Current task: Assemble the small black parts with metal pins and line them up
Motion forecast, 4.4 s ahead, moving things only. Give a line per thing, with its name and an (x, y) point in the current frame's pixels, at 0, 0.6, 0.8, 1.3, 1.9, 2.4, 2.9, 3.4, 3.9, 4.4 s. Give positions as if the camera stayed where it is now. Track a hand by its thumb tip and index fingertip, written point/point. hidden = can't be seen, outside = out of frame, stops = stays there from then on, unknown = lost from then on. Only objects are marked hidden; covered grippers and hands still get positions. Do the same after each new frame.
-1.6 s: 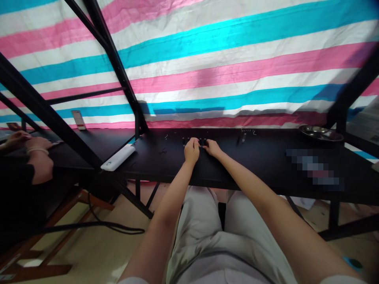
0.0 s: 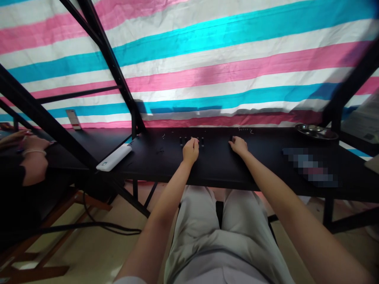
small black cylindrical part: (231, 140) (217, 150) (217, 151) (217, 148) (218, 148) (218, 145) (219, 143) (220, 144) (212, 141) (206, 142)
left hand: (196, 140)/(200, 143) (214, 152)/(217, 149) (215, 152)/(217, 151) (211, 149)/(215, 149) (213, 150)/(216, 150) (213, 149)/(215, 146) (213, 150)/(218, 143) (213, 151)/(219, 141) (194, 140)/(193, 133) (195, 141)/(195, 135)
right hand: (229, 142)/(231, 142) (216, 153)/(218, 154) (216, 153)/(216, 153) (220, 149)/(219, 150) (222, 149)/(221, 149) (222, 147)/(220, 148) (222, 146)/(219, 145) (218, 148)/(218, 145) (210, 145)/(213, 147) (205, 147)/(207, 146)

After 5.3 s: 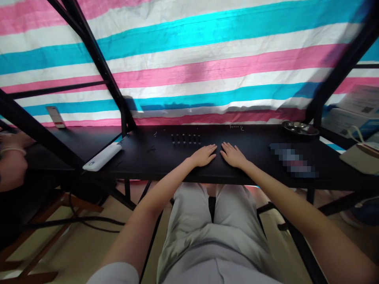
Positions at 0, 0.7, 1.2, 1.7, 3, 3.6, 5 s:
small black cylindrical part: (199, 138) (199, 138) (199, 138) (199, 138) (206, 146) (212, 144) (228, 136)

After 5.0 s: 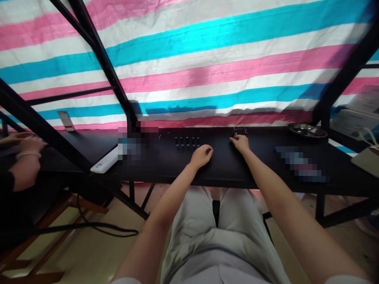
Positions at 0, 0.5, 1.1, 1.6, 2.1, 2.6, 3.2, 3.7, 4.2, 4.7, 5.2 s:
small black cylindrical part: (198, 141) (198, 141) (198, 141) (198, 141) (198, 141) (198, 141) (215, 144) stops
left hand: (212, 152)/(213, 151) (211, 151)/(213, 151) (210, 151)/(212, 150) (210, 151)/(212, 151) (195, 145)/(195, 138) (201, 143)/(200, 137) (212, 144)/(214, 142) (213, 144)/(214, 143) (213, 147)/(215, 144) (214, 146)/(215, 144) (215, 144)/(213, 147)
right hand: (231, 138)/(232, 140) (230, 140)/(232, 140) (237, 138)/(235, 137) (234, 140)/(234, 140) (235, 145)/(237, 146) (222, 150)/(223, 152) (220, 147)/(217, 146) (219, 148)/(219, 149) (221, 148)/(219, 147) stops

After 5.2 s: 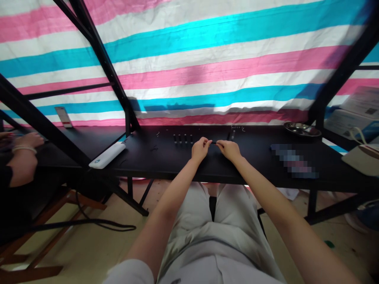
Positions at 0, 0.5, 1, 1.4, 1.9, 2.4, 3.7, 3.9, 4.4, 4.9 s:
small black cylindrical part: (213, 143) (213, 142) (209, 141) (213, 145) (231, 138) stops
small metal pin insert: hidden hidden (217, 141) (216, 145) hidden hidden (233, 139) stops
left hand: (211, 141)/(210, 144) (211, 140)/(209, 144) (208, 141)/(208, 140) (212, 147)/(213, 142) (209, 146)/(211, 143) (209, 147)/(212, 143) (209, 147)/(212, 144) (208, 147)/(211, 144) (197, 135)/(198, 128) (196, 141)/(199, 141)
right hand: (216, 144)/(216, 144) (215, 145)/(214, 142) (218, 144)/(218, 143) (215, 147)/(214, 146) (231, 140)/(232, 141) (228, 139)/(229, 140) (230, 141)/(233, 140) (231, 142)/(234, 142) (221, 147)/(223, 149) (220, 147)/(222, 150)

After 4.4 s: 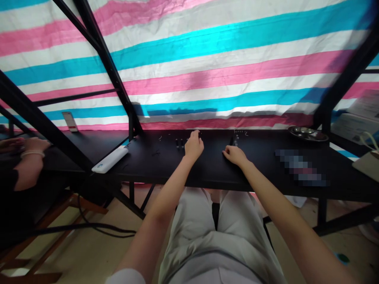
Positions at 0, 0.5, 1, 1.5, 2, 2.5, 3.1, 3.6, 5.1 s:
small black cylindrical part: (196, 143) (198, 143) (214, 150) (214, 149) (214, 149) (214, 149) (212, 147) (211, 148) (233, 144)
left hand: (200, 140)/(201, 132) (199, 145)/(202, 146) (212, 151)/(215, 149) (212, 149)/(214, 148) (210, 148)/(213, 147) (210, 147)/(212, 146) (209, 146)/(211, 146) (209, 146)/(210, 147) (212, 152)/(214, 148)
right hand: (224, 152)/(226, 154) (223, 152)/(226, 155) (217, 153)/(216, 152) (219, 151)/(219, 150) (219, 152)/(216, 150) (217, 152)/(217, 152) (220, 151)/(221, 152) (219, 152)/(221, 152) (231, 147)/(232, 148)

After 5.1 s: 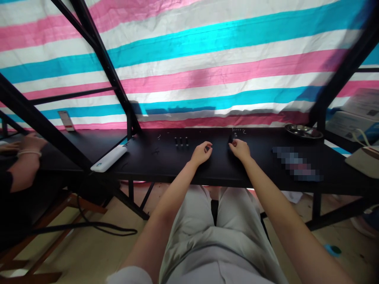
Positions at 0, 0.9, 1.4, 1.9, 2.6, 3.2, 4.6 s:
small black cylindrical part: (187, 141) (187, 141) (187, 141) (187, 141) hidden hidden (212, 147)
left hand: (211, 150)/(212, 146) (210, 150)/(212, 147) (210, 150)/(212, 147) (203, 146)/(204, 140) (194, 147)/(189, 135) unknown
right hand: (229, 144)/(230, 145) (234, 145)/(234, 145) (233, 145)/(235, 146) (235, 149)/(236, 147) (239, 144)/(238, 146) (238, 144)/(237, 146) (216, 149)/(216, 149)

